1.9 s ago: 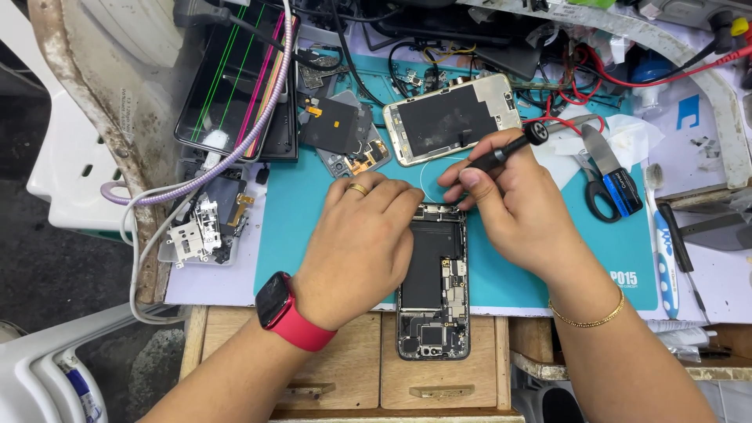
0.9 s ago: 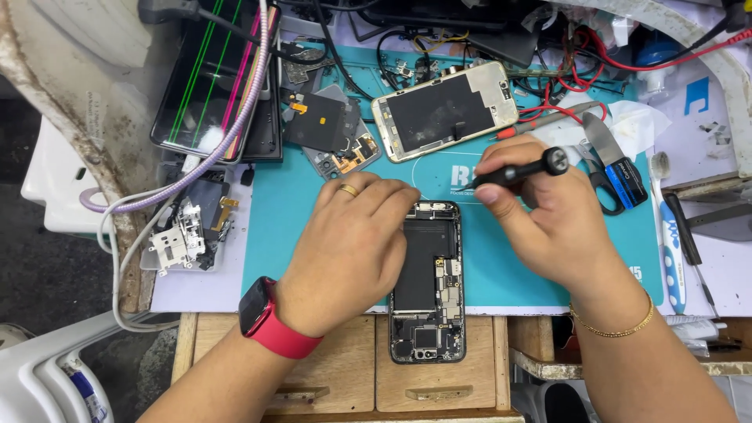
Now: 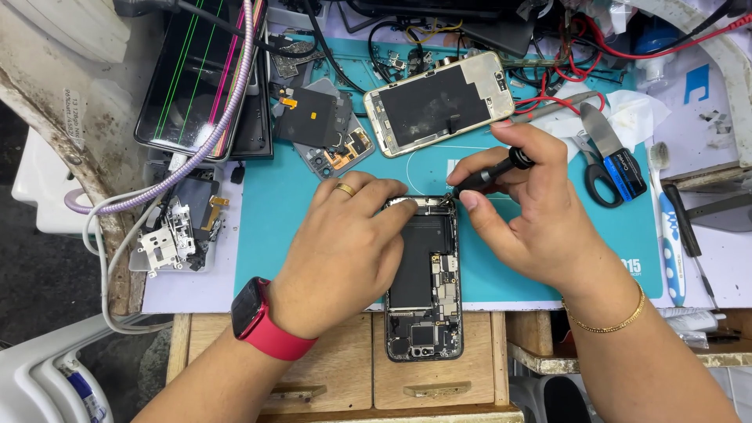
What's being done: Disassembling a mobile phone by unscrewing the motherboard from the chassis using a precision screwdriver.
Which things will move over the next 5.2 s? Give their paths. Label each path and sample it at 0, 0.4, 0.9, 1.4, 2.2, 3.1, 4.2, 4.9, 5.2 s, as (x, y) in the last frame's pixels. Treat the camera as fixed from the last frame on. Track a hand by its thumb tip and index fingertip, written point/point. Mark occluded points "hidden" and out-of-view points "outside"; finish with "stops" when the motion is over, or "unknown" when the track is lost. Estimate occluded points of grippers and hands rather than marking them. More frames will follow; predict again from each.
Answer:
black precision screwdriver: (491, 173) (482, 185) (492, 178) (491, 180) (494, 174) (495, 154) (516, 161) (476, 182) (465, 186)
left hand: (393, 228)/(411, 208) (395, 227)/(412, 206) (395, 230)/(413, 207) (395, 229)/(412, 208) (394, 231)/(412, 208) (429, 173)/(444, 161) (380, 182)/(406, 164) (360, 208)/(392, 182) (369, 211)/(397, 189)
right hand: (468, 195)/(494, 139) (457, 203)/(486, 165) (460, 198)/(499, 151) (461, 205)/(497, 153) (467, 201)/(494, 141) (460, 171)/(460, 153) (474, 179)/(557, 102) (448, 202)/(480, 154) (442, 202)/(464, 170)

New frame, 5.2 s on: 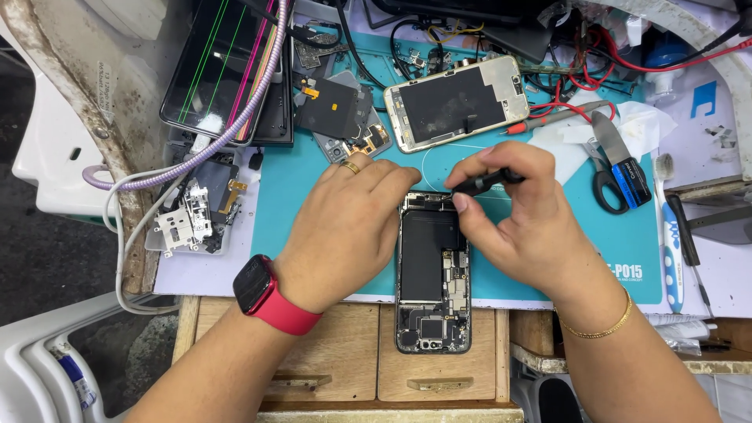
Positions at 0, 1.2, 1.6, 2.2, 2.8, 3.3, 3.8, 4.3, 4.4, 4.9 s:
black precision screwdriver: (485, 181) (499, 178) (498, 178) (508, 172) (553, 144) (548, 147) (490, 179) (475, 170) stops
left hand: (386, 202)/(415, 182) (403, 217)/(428, 204) (402, 205)/(424, 189) (411, 196)/(427, 184) (423, 162)/(443, 154) (392, 169)/(428, 135) (388, 196)/(404, 190) (370, 193)/(394, 173) (386, 188)/(398, 178) (391, 195)/(406, 182)
right hand: (460, 197)/(487, 165) (483, 199)/(507, 159) (473, 199)/(508, 157) (478, 193)/(517, 151) (515, 160)/(578, 121) (509, 163)/(574, 121) (464, 199)/(499, 155) (443, 185)/(472, 152) (441, 182)/(468, 150) (443, 190)/(473, 156)

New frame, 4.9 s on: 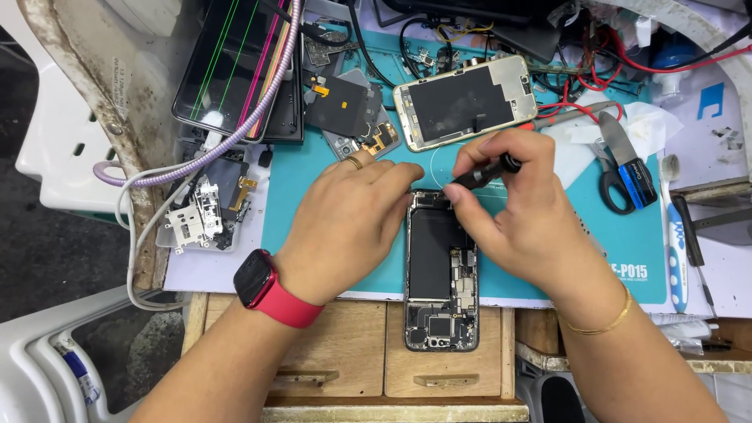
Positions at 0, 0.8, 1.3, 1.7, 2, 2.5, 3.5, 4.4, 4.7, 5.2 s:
black precision screwdriver: (485, 173) (493, 175) (497, 173) (477, 178) (470, 179) (450, 172) (449, 176) (450, 176) (450, 176) (457, 175)
left hand: (401, 194)/(416, 181) (399, 194)/(418, 184) (417, 204)/(420, 189) (401, 189)/(391, 194) (404, 192)/(390, 204) (405, 195)/(388, 203) (391, 182)/(381, 190) (396, 177)/(380, 191) (390, 179)/(384, 182) (398, 179)/(384, 188)
right hand: (453, 189)/(485, 155) (474, 197)/(498, 158) (474, 191)/(506, 158) (454, 194)/(489, 163) (449, 194)/(479, 167) (430, 187)/(447, 154) (433, 190)/(444, 166) (427, 193)/(451, 160) (420, 195)/(454, 158) (441, 194)/(460, 159)

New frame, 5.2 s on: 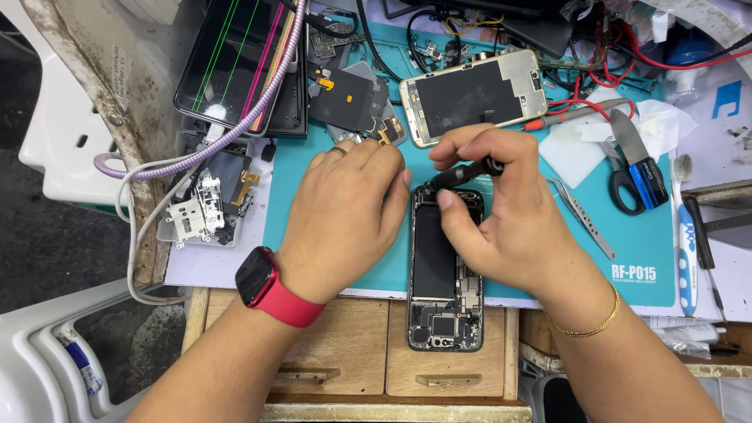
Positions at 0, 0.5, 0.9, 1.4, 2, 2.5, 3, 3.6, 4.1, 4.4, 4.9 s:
black precision screwdriver: (465, 173) (483, 170) (525, 151) (573, 136) (551, 148) (487, 184) (481, 184) (453, 188) (468, 187) (473, 188) (477, 190)
left hand: (403, 176)/(389, 185) (403, 179)/(402, 185) (439, 184)/(436, 183) (425, 158)/(416, 173) (383, 166)/(413, 160) (409, 192)/(411, 194) (406, 190)/(410, 194) (402, 191)/(406, 197) (410, 195)/(408, 196) stops
right hand: (448, 192)/(469, 156) (458, 185)/(496, 156) (493, 168)/(549, 130) (538, 142)/(603, 116) (517, 160)/(574, 131) (465, 200)/(499, 159) (460, 200)/(489, 158) (422, 198)/(459, 172) (443, 205)/(479, 173) (447, 204)/(487, 173) (456, 207)/(492, 179)

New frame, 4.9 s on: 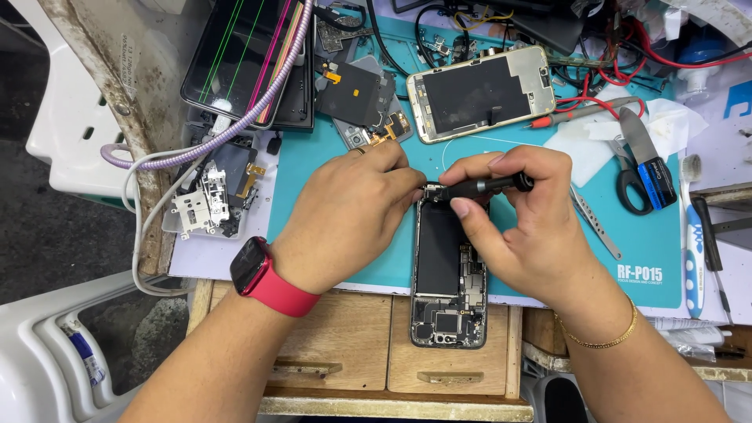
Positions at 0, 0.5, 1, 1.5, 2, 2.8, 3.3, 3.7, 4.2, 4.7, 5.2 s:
black precision screwdriver: (484, 186) (532, 164) (595, 139) (615, 136) (642, 108) (656, 128) (595, 144) (616, 111) (566, 187) (648, 150) (640, 157)
curved metal tweezers: (589, 216) (589, 216) (589, 216) (589, 216) (589, 216) (589, 216) (589, 216) (589, 216) (589, 216) (589, 216) (582, 202)
left hand: (414, 191)/(415, 190) (422, 183)/(447, 149) (415, 158)/(441, 131) (393, 154)/(421, 118) (403, 157)/(417, 124) (422, 180)/(426, 166) (414, 171)/(419, 161) (423, 173)/(421, 165) (416, 168)/(416, 157) stops
right hand: (463, 202)/(500, 175) (492, 180)/(546, 147) (533, 152)/(593, 127) (547, 153)/(607, 124) (577, 130)/(644, 104) (598, 128)/(625, 78) (546, 157)/(545, 132) (564, 143)/(574, 167) (525, 208)/(537, 181) (608, 167)/(623, 149) (584, 207)/(584, 204)

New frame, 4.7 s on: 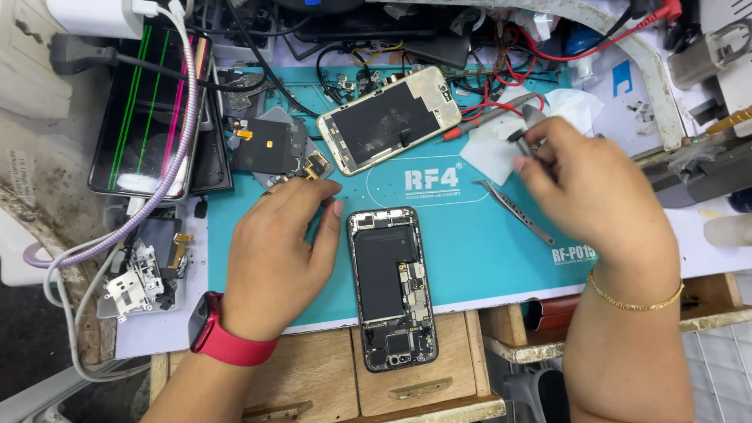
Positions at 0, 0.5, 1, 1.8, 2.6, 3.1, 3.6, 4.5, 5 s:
black precision screwdriver: (529, 153) (516, 165) stops
curved metal tweezers: (516, 210) (508, 200) (501, 177) (439, 205) stops
left hand: (335, 206)/(336, 196) (336, 205)/(337, 196) (345, 213)/(348, 202) (381, 254)/(371, 235) stops
right hand: (522, 164)/(534, 143) (511, 203)/(512, 200) (482, 173)/(482, 160) (449, 210)/(443, 209) (451, 208)/(447, 211) (448, 207)/(441, 209) (439, 208)/(439, 211) (440, 206)/(435, 209) (454, 209)/(441, 208)

